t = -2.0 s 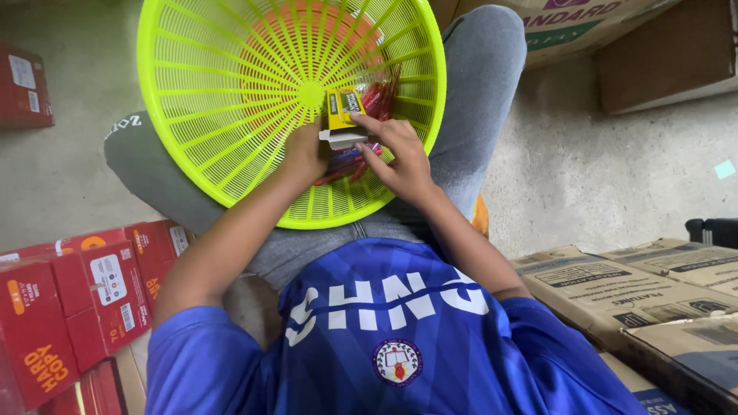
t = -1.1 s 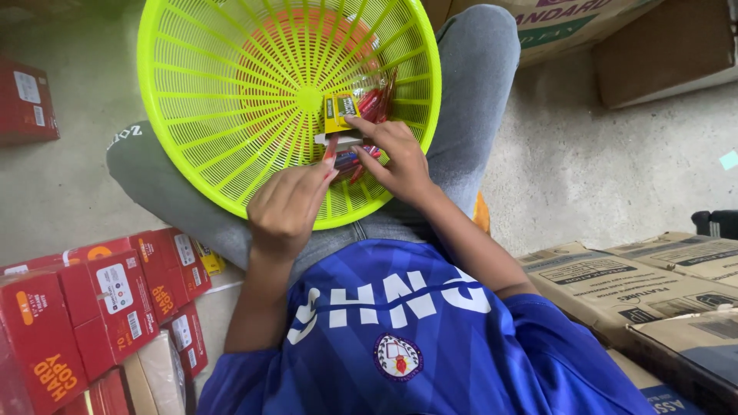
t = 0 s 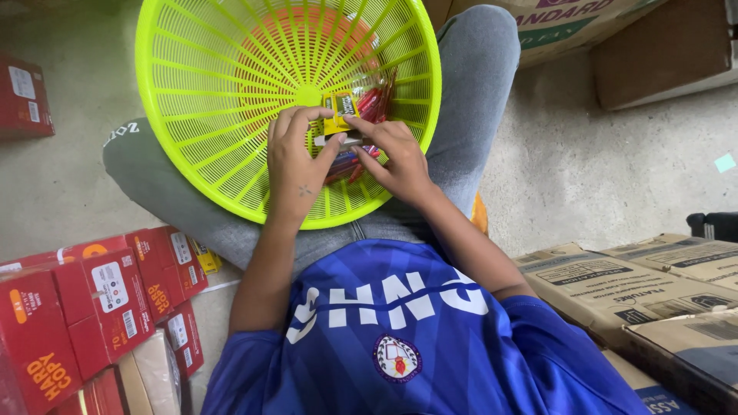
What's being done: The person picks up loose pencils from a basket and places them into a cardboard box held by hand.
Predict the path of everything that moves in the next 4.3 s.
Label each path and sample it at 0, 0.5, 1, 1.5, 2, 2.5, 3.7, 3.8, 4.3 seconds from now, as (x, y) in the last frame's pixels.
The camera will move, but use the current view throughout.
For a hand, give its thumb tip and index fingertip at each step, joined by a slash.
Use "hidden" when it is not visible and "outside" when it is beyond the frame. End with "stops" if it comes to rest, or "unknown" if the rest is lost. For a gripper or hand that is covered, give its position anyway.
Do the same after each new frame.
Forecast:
yellow pencil box: (339, 116) (336, 146) (302, 160) (297, 181) (299, 180) (314, 183) (329, 153) (332, 153) (336, 142)
left hand: (341, 139)/(325, 112) (351, 170)/(342, 122) (316, 168)/(308, 136) (312, 181)/(297, 160) (307, 187)/(289, 156) (312, 198)/(304, 165) (341, 172)/(311, 123) (340, 172)/(312, 124) (356, 155)/(326, 114)
right hand: (357, 153)/(350, 118) (358, 155)/(348, 129) (361, 138)/(356, 106) (368, 155)/(362, 151) (381, 155)/(375, 151) (373, 155)/(371, 153) (344, 173)/(339, 126) (344, 173)/(341, 126) (355, 147)/(355, 107)

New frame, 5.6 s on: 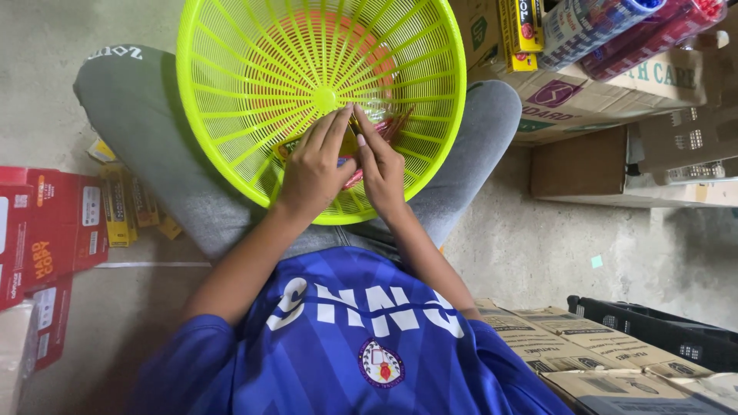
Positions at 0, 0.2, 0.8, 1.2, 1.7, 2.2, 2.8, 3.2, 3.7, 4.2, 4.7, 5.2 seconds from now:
yellow pencil box: (341, 143) (345, 144) (347, 141) (354, 144) (347, 144) (345, 141) (420, 132) (589, 84) (567, 56) (540, 43) (526, 30) outside
left hand: (353, 157)/(347, 105) (354, 153)/(347, 104) (354, 152)/(347, 109) (351, 153)/(351, 111) (347, 146)/(352, 107) (341, 133)/(351, 90) (395, 110)/(431, 77) (486, 78)/(522, 70) (499, 58)/(522, 47) (475, 54)/(506, 29) (465, 52)/(490, 1) (377, 59)/(417, 4)
right hand: (361, 142)/(360, 109) (360, 139)/(360, 108) (364, 138)/(368, 130) (359, 135)/(365, 131) (356, 131)/(360, 125) (351, 135)/(357, 108) (394, 113)/(431, 70) (492, 65)/(518, 48) (511, 63)/(541, 53) (503, 66)/(532, 58) (487, 64)/(509, 53) (471, 71)/(501, 54)

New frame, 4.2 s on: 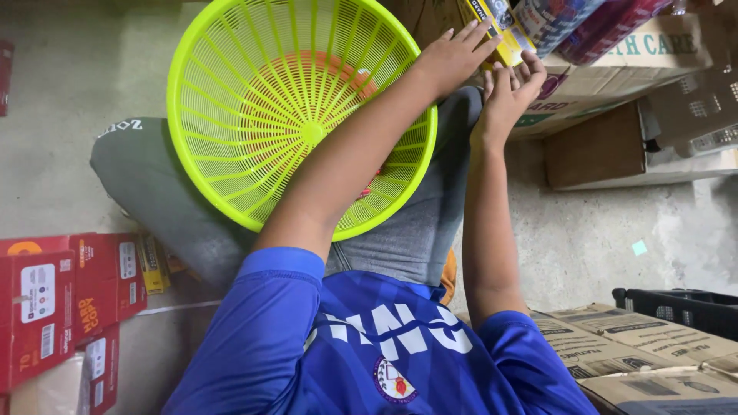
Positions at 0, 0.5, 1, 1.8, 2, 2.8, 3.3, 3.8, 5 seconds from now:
yellow pencil box: (496, 25) (485, 19) outside stops
yellow pencil box: hidden hidden hidden hidden hidden (101, 322) (101, 322) outside outside
left hand: (475, 64)/(498, 34) (465, 66)/(477, 17) (378, 88)/(399, 34) (202, 315)/(189, 254) (218, 316)/(193, 260) (56, 239)/(46, 232) (168, 180)/(161, 180) (157, 171)/(166, 172) (271, 115)/(219, 25)
right hand: (500, 65)/(527, 51) (484, 68)/(504, 53) (470, 78)/(495, 55) (441, 130)/(418, 100) (428, 130)/(401, 106) (38, 285)/outside (114, 224)/(105, 206) (109, 229)/(98, 211) (309, 18)/outside

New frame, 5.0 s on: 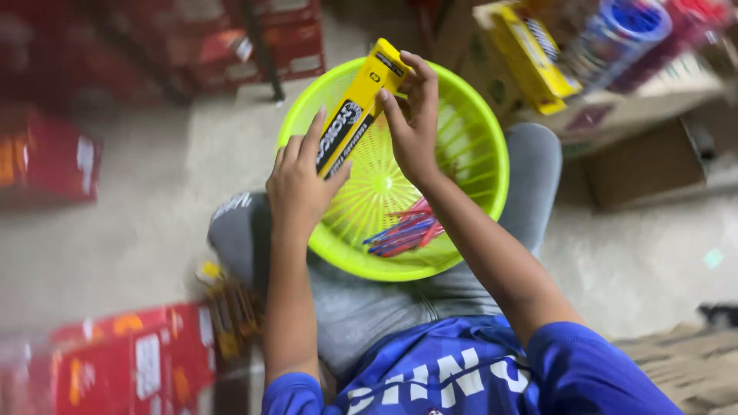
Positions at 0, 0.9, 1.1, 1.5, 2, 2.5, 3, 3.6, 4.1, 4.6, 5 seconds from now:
yellow pencil box: (357, 110) (436, 104) (448, 126) (452, 111) (475, 118) (421, 99) (423, 122) (434, 95) (412, 120) (411, 131) (388, 125)
red pen: hidden hidden hidden hidden hidden hidden hidden hidden hidden (416, 163) (425, 146)
lime green plastic basket: (392, 169) (392, 169) (392, 169) (392, 169) (392, 169) (395, 140) (386, 149) (406, 119) stops
left hand: (350, 169)/(320, 109) (371, 132)/(364, 118) (364, 127)/(355, 113) (359, 129)/(365, 112) (362, 125)/(357, 102) (370, 121)/(337, 82) (396, 151)/(383, 107) (396, 118)/(377, 81) (393, 133)/(364, 94) (386, 156)/(364, 109) (389, 157)/(359, 118)
right hand: (380, 98)/(404, 58) (383, 143)/(400, 121) (380, 137)/(391, 112) (375, 139)/(385, 123) (380, 144)/(399, 91) (388, 266)/(388, 222) (407, 263)/(385, 245) (417, 146)/(421, 138) (415, 136)/(417, 121) (428, 133)/(422, 121) (437, 132)/(435, 124)

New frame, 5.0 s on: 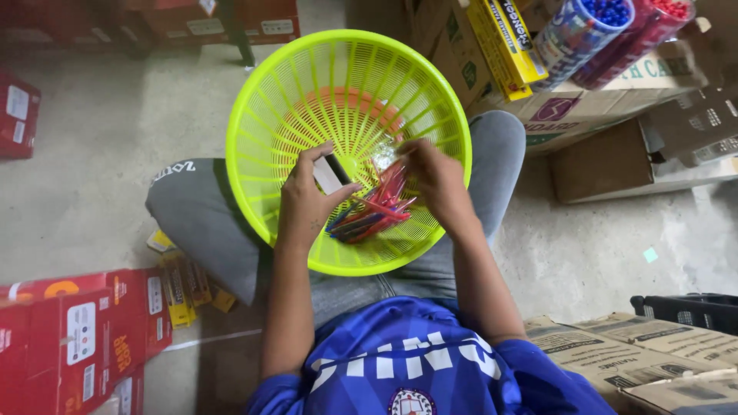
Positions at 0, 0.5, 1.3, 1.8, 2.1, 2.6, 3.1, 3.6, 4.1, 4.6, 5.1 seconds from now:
red pen: (394, 175) (376, 192) (359, 188) (355, 185) hidden hidden hidden hidden hidden hidden hidden
red pen: hidden hidden hidden hidden hidden (376, 196) (382, 176) (419, 166) (385, 193) (359, 188) (351, 187)
left hand: (357, 188)/(326, 150) (359, 191)/(343, 152) (355, 185)/(347, 150) (352, 183)/(341, 148) (359, 186)/(340, 146) (360, 186)/(341, 147) (361, 188)/(341, 149) (362, 192)/(341, 151) stops
right hand: (406, 161)/(403, 154) (396, 203)/(402, 190) (372, 208)/(371, 194) (371, 207)/(365, 190) (368, 203)/(364, 191) (393, 196)/(395, 192) (401, 188)/(401, 179) (408, 181)/(398, 170) (381, 200)/(382, 184) (360, 198)/(355, 180) (357, 199)/(357, 179)

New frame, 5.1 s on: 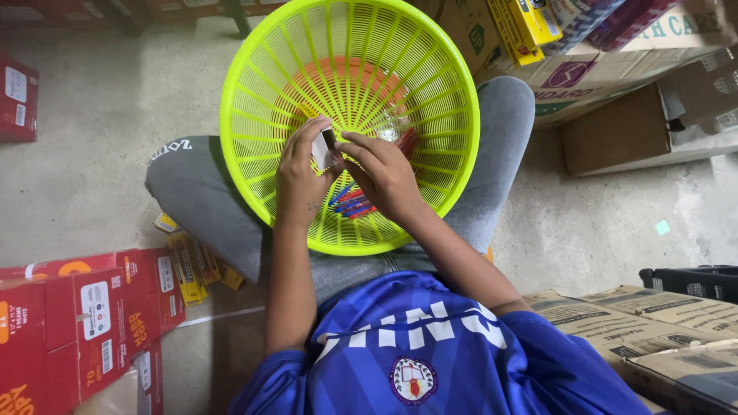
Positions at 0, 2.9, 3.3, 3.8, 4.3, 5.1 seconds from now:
yellow pencil box: (323, 143) (293, 180) (333, 152) (357, 134) (366, 125) (344, 147)
left hand: (349, 159)/(324, 121) (317, 184)/(287, 151) (352, 168)/(330, 121) (369, 148)/(364, 106) (353, 121)/(352, 82) (332, 143)/(334, 109)
right hand: (343, 166)/(341, 145) (487, 113)/(478, 58) (354, 177)/(346, 106) (364, 162)/(373, 96) (352, 162)/(375, 100) (349, 177)/(344, 124)

